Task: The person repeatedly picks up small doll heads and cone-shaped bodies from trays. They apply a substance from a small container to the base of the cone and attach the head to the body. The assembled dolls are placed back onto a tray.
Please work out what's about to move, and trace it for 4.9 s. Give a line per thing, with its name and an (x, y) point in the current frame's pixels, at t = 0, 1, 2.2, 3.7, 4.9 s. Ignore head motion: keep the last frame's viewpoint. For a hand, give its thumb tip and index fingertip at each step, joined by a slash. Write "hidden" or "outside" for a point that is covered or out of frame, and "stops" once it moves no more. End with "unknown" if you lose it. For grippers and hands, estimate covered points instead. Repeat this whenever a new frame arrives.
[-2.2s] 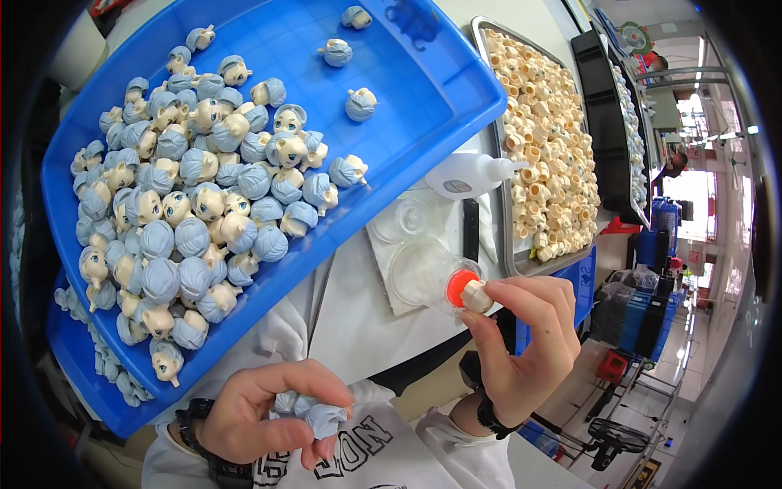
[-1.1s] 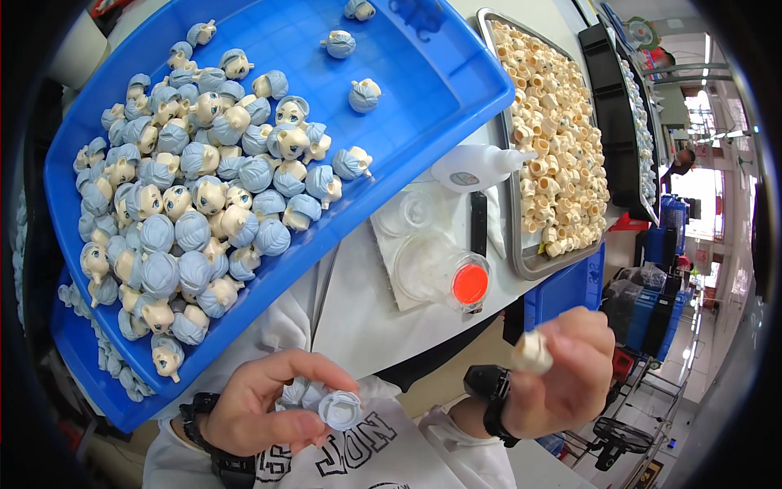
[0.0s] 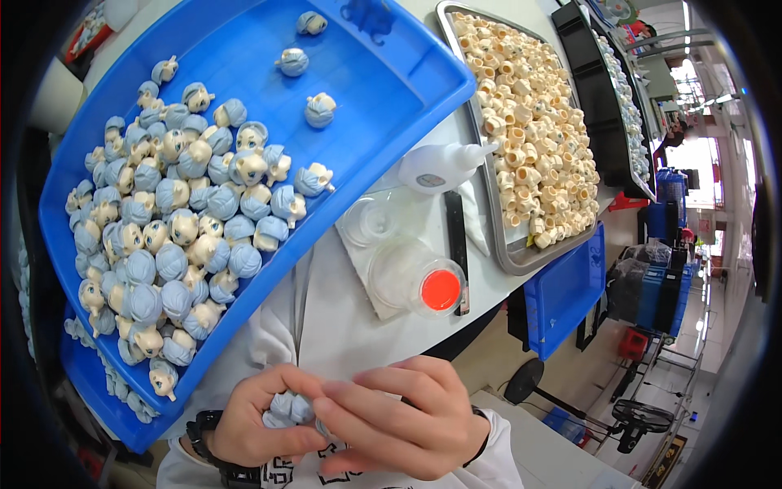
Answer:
cream doll head: hidden hidden (493, 306) (460, 301) (343, 438)
bunch of light blue doll hair pieces: (291, 411) (195, 431) (296, 419) (290, 393) (303, 419)
left hand: (322, 444)/(322, 401) (173, 444)/(218, 404) (297, 437)/(328, 399) (282, 402)/(306, 369) (329, 450)/(347, 412)
right hand: (329, 442)/(324, 399) (520, 379)/(548, 329) (490, 323)/(508, 295) (464, 316)/(477, 288) (347, 433)/(345, 438)

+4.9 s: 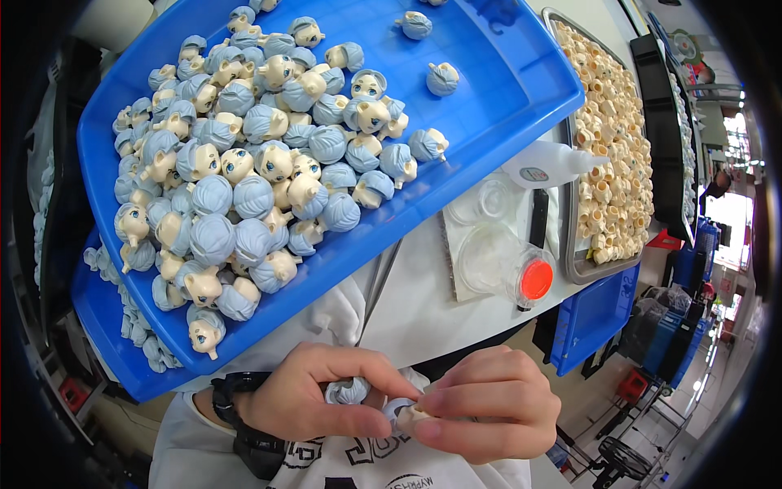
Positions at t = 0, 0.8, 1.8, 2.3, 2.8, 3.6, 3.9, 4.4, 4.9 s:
cream doll head: (412, 421) (399, 404) (418, 404) (169, 254) hidden hidden hidden hidden hidden
cream doll head: hidden hidden hidden hidden hidden (615, 307) (584, 346) (501, 419) (532, 282)
bunch of light blue doll hair pieces: (364, 396) (389, 410) (379, 402) (315, 391) (356, 382) (367, 402) (346, 402) (372, 402) (361, 399)
left hand: (389, 433)/(412, 393) (374, 376)/(391, 404) (404, 405)/(411, 408) (294, 421)/(377, 321) (380, 411)/(410, 359) (370, 428)/(394, 376) (373, 429)/(402, 396) (379, 418)/(413, 389) (377, 423)/(412, 386)
right hand: (412, 416)/(418, 421) (363, 409)/(395, 372) (384, 417)/(418, 375) (620, 316)/(647, 279) (597, 249)/(615, 230) (582, 314)/(618, 300) (394, 415)/(397, 401) (485, 413)/(518, 407) (530, 301)/(554, 265)

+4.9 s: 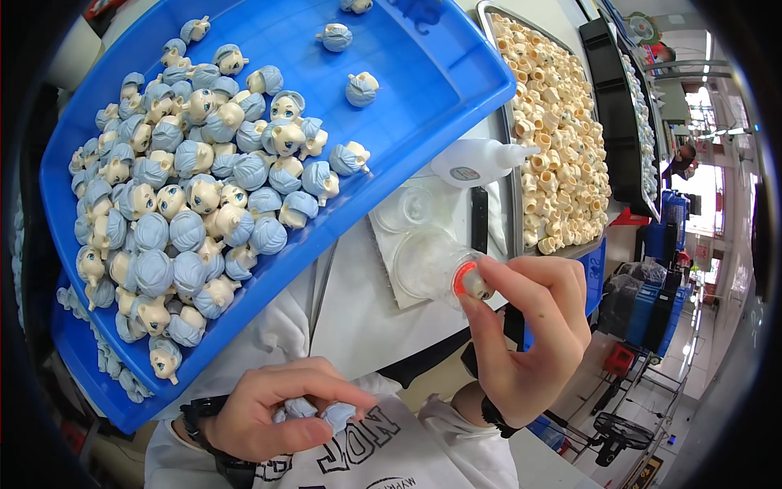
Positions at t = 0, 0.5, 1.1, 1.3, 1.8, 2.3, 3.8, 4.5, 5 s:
cream doll head: (478, 284) (492, 293) (489, 294) (489, 305) (367, 402) (365, 388) (190, 128) stops
cream doll head: hidden hidden hidden hidden hidden hidden hidden (588, 334) (540, 322)
bunch of light blue doll hair pieces: (315, 413) (329, 411) (323, 403) (322, 401) (312, 397) (297, 393) (301, 392) (315, 375) (308, 390)
left hand: (333, 435)/(364, 397) (329, 429)/(360, 387) (335, 426)/(354, 377) (337, 430)/(347, 380) (341, 427)/(347, 372) (341, 401)/(338, 317) (296, 386)/(336, 348) (325, 388)/(361, 357) (318, 406)/(351, 376)
right hand: (475, 303)/(493, 267) (479, 312)/(512, 281) (481, 310)/(510, 280) (471, 327)/(502, 299) (355, 419)/(368, 388) (346, 398)/(367, 369) (558, 217)/(563, 193) (593, 360)/(596, 312) (526, 342)/(565, 302)

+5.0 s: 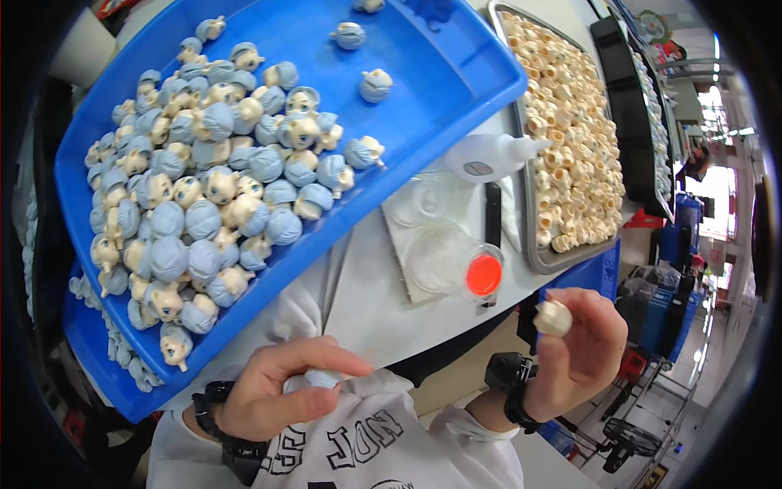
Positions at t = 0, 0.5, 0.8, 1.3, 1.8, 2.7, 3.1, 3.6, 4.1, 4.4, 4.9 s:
cream doll head: (552, 319) (492, 281) (489, 276) (499, 289) (488, 362) (357, 396) (369, 398) (358, 418) (95, 248) stops
bunch of light blue doll hair pieces: (318, 380) (316, 361) (320, 388) (322, 400) (319, 392) (301, 387) (305, 395) (311, 404) (206, 414) (311, 400) (332, 405)
left hand: (327, 396)/(362, 368) (319, 388)/(356, 343) (350, 416)/(367, 349) (340, 435)/(342, 376) (319, 416)/(339, 368) (334, 396)/(350, 339) (333, 386)/(362, 352) (347, 442)/(355, 395) (136, 414)/(214, 312) (319, 417)/(356, 389) (358, 434)/(389, 397)
right hand: (538, 338)/(578, 299) (491, 301)/(510, 267) (484, 294)/(503, 262) (490, 306)/(517, 276) (460, 365)/(508, 348) (338, 407)/(350, 370) (345, 403)/(371, 379) (361, 427)/(374, 389) (565, 259)/(568, 237) (552, 254)/(551, 226) (362, 443)/(385, 421)

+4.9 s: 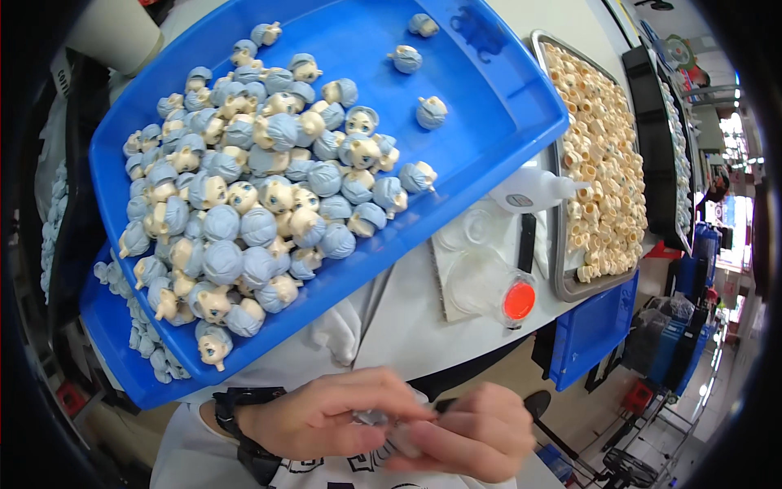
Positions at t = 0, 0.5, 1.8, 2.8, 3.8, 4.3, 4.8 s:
cream doll head: (403, 440) (407, 421) (538, 320) (538, 324) (390, 415) (381, 418) (387, 436)
bunch of light blue doll hair pieces: (370, 418) (367, 408) (386, 403) (388, 401) (376, 412) (370, 423) (374, 441)
left hand: (394, 446)/(424, 413) (382, 432)/(415, 392) (358, 411)/(389, 379) (365, 414)/(389, 375) (367, 391)/(377, 390) (374, 372)/(381, 405) (385, 388)/(394, 415)
right hand: (392, 455)/(422, 436) (422, 425)/(432, 418) (534, 337)/(557, 311) (532, 341)/(558, 319) (395, 420)/(397, 417) (354, 431)/(377, 394) (349, 451)/(384, 409)

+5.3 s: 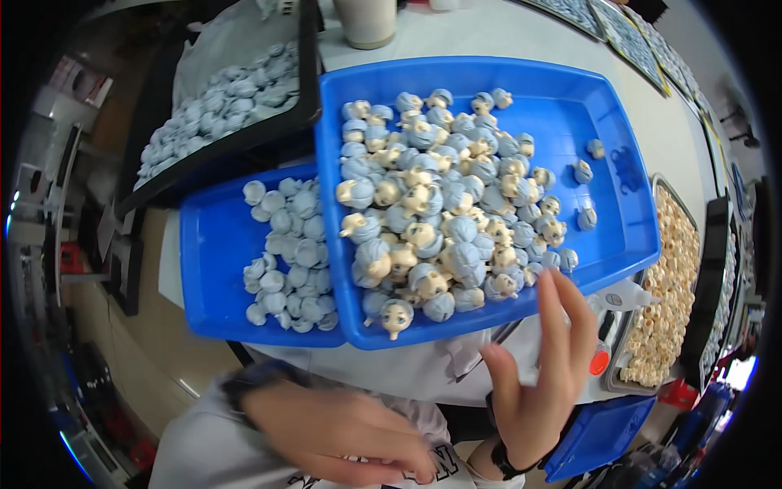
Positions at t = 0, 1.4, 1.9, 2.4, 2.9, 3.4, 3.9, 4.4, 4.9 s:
bunch of light blue doll hair pieces: (265, 287) (253, 313) (233, 292) (274, 371) (506, 406) (506, 390) (523, 400) (527, 401) (531, 401)
left hand: (391, 472)/(406, 466) (284, 305)/(263, 263) (247, 264)/(243, 243) (261, 311)/(296, 290) (494, 357)/(504, 386) (489, 352)/(506, 374) (489, 403)/(493, 401) (468, 395)/(466, 398) (459, 419)/(467, 406)
right hand: (487, 342)/(538, 286) (445, 435)/(471, 379) (451, 430)/(476, 376) (404, 448)/(439, 411) (465, 409)/(490, 407) (472, 432)/(513, 429) (451, 432)/(520, 413) (479, 416)/(510, 400) (470, 419)/(512, 403)

